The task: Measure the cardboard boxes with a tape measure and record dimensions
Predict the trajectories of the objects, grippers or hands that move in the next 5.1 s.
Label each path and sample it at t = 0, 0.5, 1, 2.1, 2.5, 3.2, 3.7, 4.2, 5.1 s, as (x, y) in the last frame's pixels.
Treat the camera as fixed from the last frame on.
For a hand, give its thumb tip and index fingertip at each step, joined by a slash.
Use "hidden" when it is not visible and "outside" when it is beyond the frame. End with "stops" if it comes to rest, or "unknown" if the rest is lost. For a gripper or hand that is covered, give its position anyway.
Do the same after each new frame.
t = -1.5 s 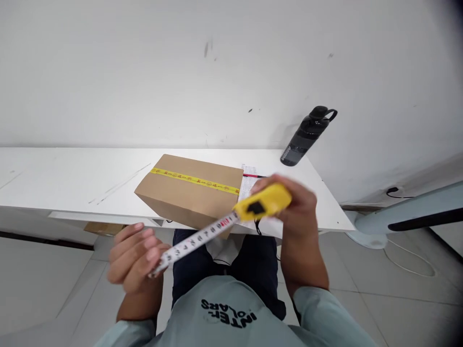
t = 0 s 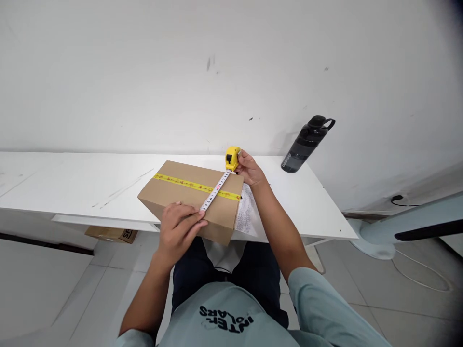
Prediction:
yellow tape measure: (232, 158) (293, 261) hidden (290, 179) stops
red and black pen: (253, 183) (253, 183) (253, 183) (267, 192) (266, 190) (268, 190) (268, 192) stops
sheet of paper with handwriting: (250, 214) (250, 214) (266, 199) (257, 208) stops
left hand: (201, 222)/(204, 214) (279, 280)/(281, 275) (265, 230)/(260, 213) (256, 229)/(256, 215) stops
right hand: (238, 157)/(235, 152) (305, 278)/(290, 252) unknown

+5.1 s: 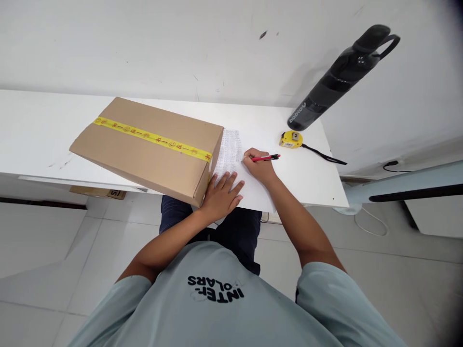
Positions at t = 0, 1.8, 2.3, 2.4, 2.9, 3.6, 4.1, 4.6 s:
yellow tape measure: (291, 140) (288, 135) hidden hidden hidden (228, 173) (230, 172) (226, 176)
red and black pen: (263, 158) (232, 136) stops
sheet of paper with handwriting: (246, 175) (207, 201) stops
left hand: (240, 197)/(243, 183) (87, 180)/(111, 176) (155, 268)/(65, 300) (193, 267)/(153, 289) (17, 153)/(3, 134) (46, 163)/(71, 153) (56, 157)/(56, 152) (42, 169)/(73, 161)
right hand: (246, 159)/(246, 162) (278, 139)/(293, 133) (237, 230)/(250, 179) (207, 250)/(223, 193) (280, 180)/(313, 147) (225, 185)/(245, 143) (225, 183)/(244, 143) (224, 185)/(243, 148)

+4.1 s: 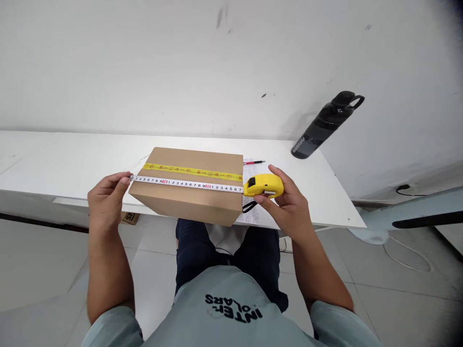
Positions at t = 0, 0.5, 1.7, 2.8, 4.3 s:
cardboard box with yellow tape: (190, 183) (190, 183) (190, 183) (176, 167) (179, 170)
yellow tape measure: (263, 186) (261, 190) (261, 191) (261, 198) (241, 180)
left hand: (127, 178)/(124, 175) (118, 187)/(132, 182) (184, 222)/(175, 210) (214, 189)/(209, 171) (123, 189)/(121, 184)
right hand: (253, 199)/(265, 167) (253, 200)/(265, 171) (253, 202)/(269, 170) (270, 201)/(250, 189) (235, 191)/(245, 163)

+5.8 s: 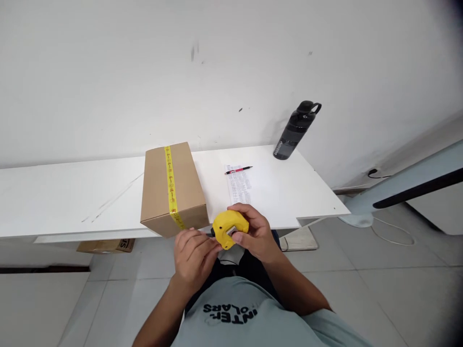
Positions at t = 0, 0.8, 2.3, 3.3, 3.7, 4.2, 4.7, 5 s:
yellow tape measure: (229, 227) (235, 236) (243, 236) (222, 179) (224, 181) (239, 234) (248, 239) (246, 228)
left hand: (216, 246)/(217, 242) (243, 253)/(234, 222) (207, 288)/(197, 257) (159, 236)/(160, 219) (164, 238)/(161, 221) (192, 255)/(200, 263) (258, 257)/(248, 230) (248, 234)/(242, 213)
right hand: (231, 235)/(230, 211) (238, 238)/(231, 222) (248, 246)/(239, 214) (221, 187)/(224, 167) (223, 188)/(226, 168) (237, 247)/(246, 222) (255, 241)/(248, 235) (249, 169)/(244, 168)

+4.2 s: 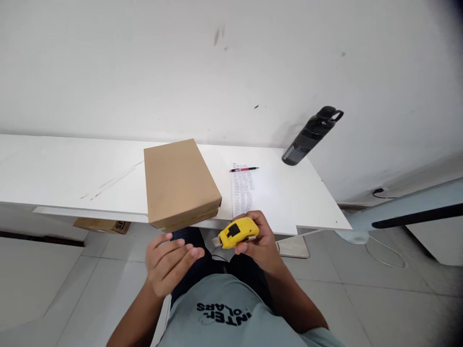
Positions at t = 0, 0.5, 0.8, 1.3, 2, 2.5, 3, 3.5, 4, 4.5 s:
yellow tape measure: (238, 232) (245, 239) (244, 228) (239, 205) stops
red and black pen: (244, 169) (244, 169) (250, 166) (270, 181) (279, 181) stops
left hand: (188, 246)/(195, 255) (253, 258)/(247, 230) (245, 234)/(242, 212) (245, 213)/(240, 196) stops
right hand: (235, 245)/(246, 222) (253, 241)/(246, 235) (255, 169)/(250, 168) (257, 173)/(253, 178) (259, 179)/(269, 187) (261, 178)/(271, 186) (262, 178)/(272, 185) (262, 178)/(271, 185) (262, 178)/(272, 185) (265, 179)/(276, 185)

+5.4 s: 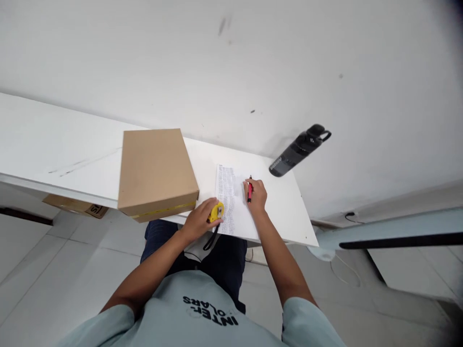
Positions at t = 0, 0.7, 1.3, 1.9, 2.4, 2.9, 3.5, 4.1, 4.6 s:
yellow tape measure: (216, 212) (156, 258) (196, 201) (208, 179) (210, 178) (214, 223) (228, 223) (246, 200) (197, 215)
red and black pen: (250, 190) (233, 196) stops
sheet of paper with handwriting: (237, 202) (225, 217) stops
left hand: (222, 222)/(221, 203) (165, 294)/(145, 244) (79, 227)/(58, 223) (114, 220)/(114, 202) (123, 208)/(119, 198) (200, 237)/(199, 233) (186, 188)/(180, 174) (108, 206)/(125, 189) (157, 245)/(160, 234)
right hand: (247, 183)/(245, 184) (152, 260)/(156, 240) (196, 203)/(205, 191) (212, 180)/(213, 170) (213, 180)/(216, 169) (218, 225)/(221, 218) (230, 221)/(232, 223) (243, 198)/(252, 200) (208, 217)/(203, 200)

